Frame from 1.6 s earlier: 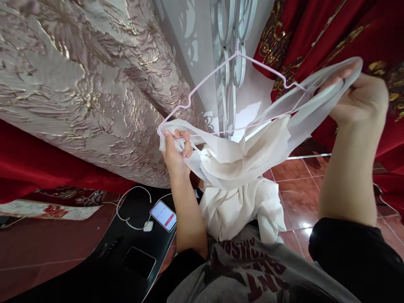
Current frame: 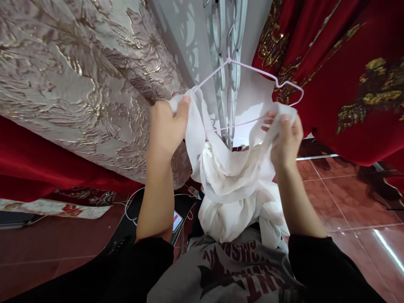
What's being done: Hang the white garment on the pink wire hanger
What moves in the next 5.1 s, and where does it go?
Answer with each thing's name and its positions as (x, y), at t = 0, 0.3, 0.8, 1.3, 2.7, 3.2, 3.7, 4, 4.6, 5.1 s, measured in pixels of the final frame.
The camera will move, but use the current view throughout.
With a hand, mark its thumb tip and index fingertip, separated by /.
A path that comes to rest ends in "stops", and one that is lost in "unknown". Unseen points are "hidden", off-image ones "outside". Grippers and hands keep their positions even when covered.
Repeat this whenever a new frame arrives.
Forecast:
white garment: (235, 181) (246, 175) (239, 179) (233, 173) (237, 177) stops
left hand: (189, 98)/(176, 122) (183, 98)/(165, 119) (187, 99)/(172, 122) (182, 112)/(168, 106) (197, 118)/(199, 125) (197, 121)/(199, 124) (196, 117)/(198, 121) (182, 126)/(187, 134) (204, 120)/(193, 115) (189, 138)/(176, 135)
right hand: (287, 117)/(275, 115) (343, 85)/(331, 92) (290, 81)/(281, 98) (258, 125)/(251, 118) (231, 131)/(229, 132) stops

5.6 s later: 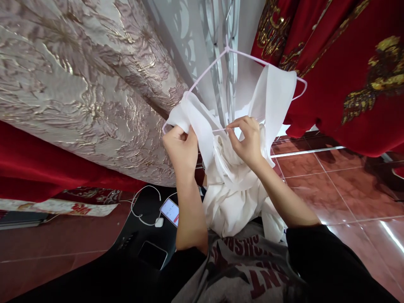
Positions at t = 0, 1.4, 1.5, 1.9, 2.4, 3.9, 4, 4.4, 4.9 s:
white garment: (236, 175) (237, 171) (239, 170) (239, 167) (239, 179) (234, 177) (234, 177) (237, 177) (248, 168)
pink wire hanger: (231, 93) (228, 91) (228, 93) (232, 91) (238, 88) (240, 92) (238, 91) (238, 90) (230, 91)
left hand: (198, 124)/(195, 138) (191, 127)/(200, 136) (191, 128)/(201, 137) (196, 128)/(204, 136) (202, 129)/(211, 133) (194, 138)/(187, 135) (208, 112)/(201, 117) (195, 103)/(196, 113) (183, 101)/(174, 119)
right hand: (230, 128)/(229, 131) (271, 110)/(294, 92) (266, 107)/(279, 106) (285, 77)/(280, 84) (253, 111)/(245, 117) (244, 120)/(254, 134) (243, 121)/(252, 135) (248, 116)/(248, 127) (347, 54)/(324, 78)

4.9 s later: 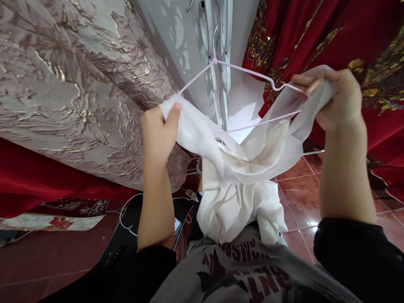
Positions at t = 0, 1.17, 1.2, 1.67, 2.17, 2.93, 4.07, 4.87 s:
white garment: (243, 173) (232, 173) (232, 173) (231, 173) (231, 175) (231, 177) (233, 178) (236, 177)
left hand: (179, 108)/(170, 126) (181, 96)/(180, 132) (181, 95)/(180, 132) (180, 108)/(183, 121) unknown

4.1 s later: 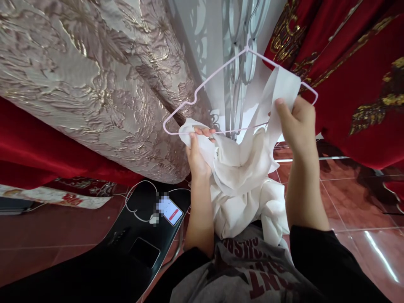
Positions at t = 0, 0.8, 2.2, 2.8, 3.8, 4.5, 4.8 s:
white garment: (246, 175) (248, 175) (239, 179) (241, 177) (248, 173) (243, 170) (241, 170)
pink wire hanger: (242, 94) (243, 94) (256, 92) (255, 92) (242, 89) (241, 86) (244, 90)
left hand: (193, 131)/(201, 137) (193, 128)/(200, 137) (194, 121)/(198, 121) (203, 103)/(200, 109) (188, 102)/(190, 106) (191, 97)/(191, 103) (183, 113)/(175, 105)

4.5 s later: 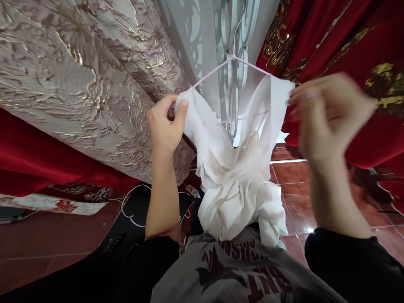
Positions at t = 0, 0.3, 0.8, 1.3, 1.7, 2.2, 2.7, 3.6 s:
pink wire hanger: (234, 91) (237, 95) (239, 96) (241, 94) (240, 96) (237, 99) (233, 98) (232, 98)
left hand: (185, 102)/(186, 108) (178, 118)/(170, 110) (219, 143)/(214, 147) (209, 133)/(200, 126) (216, 121)/(212, 119) (173, 136)/(173, 131) (191, 133)/(193, 138) (191, 133)/(193, 137)

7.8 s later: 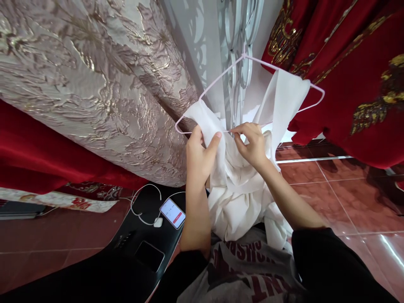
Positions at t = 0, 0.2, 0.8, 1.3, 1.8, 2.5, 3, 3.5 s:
pink wire hanger: (246, 96) (246, 95) (244, 96) (236, 97) stops
right hand: (237, 134)/(231, 135) (238, 134)/(232, 136) (238, 134)/(231, 136) (285, 109)/(290, 99) (285, 93)/(279, 105) (294, 98)/(296, 99) (291, 99)/(291, 111) (269, 107)/(274, 108)

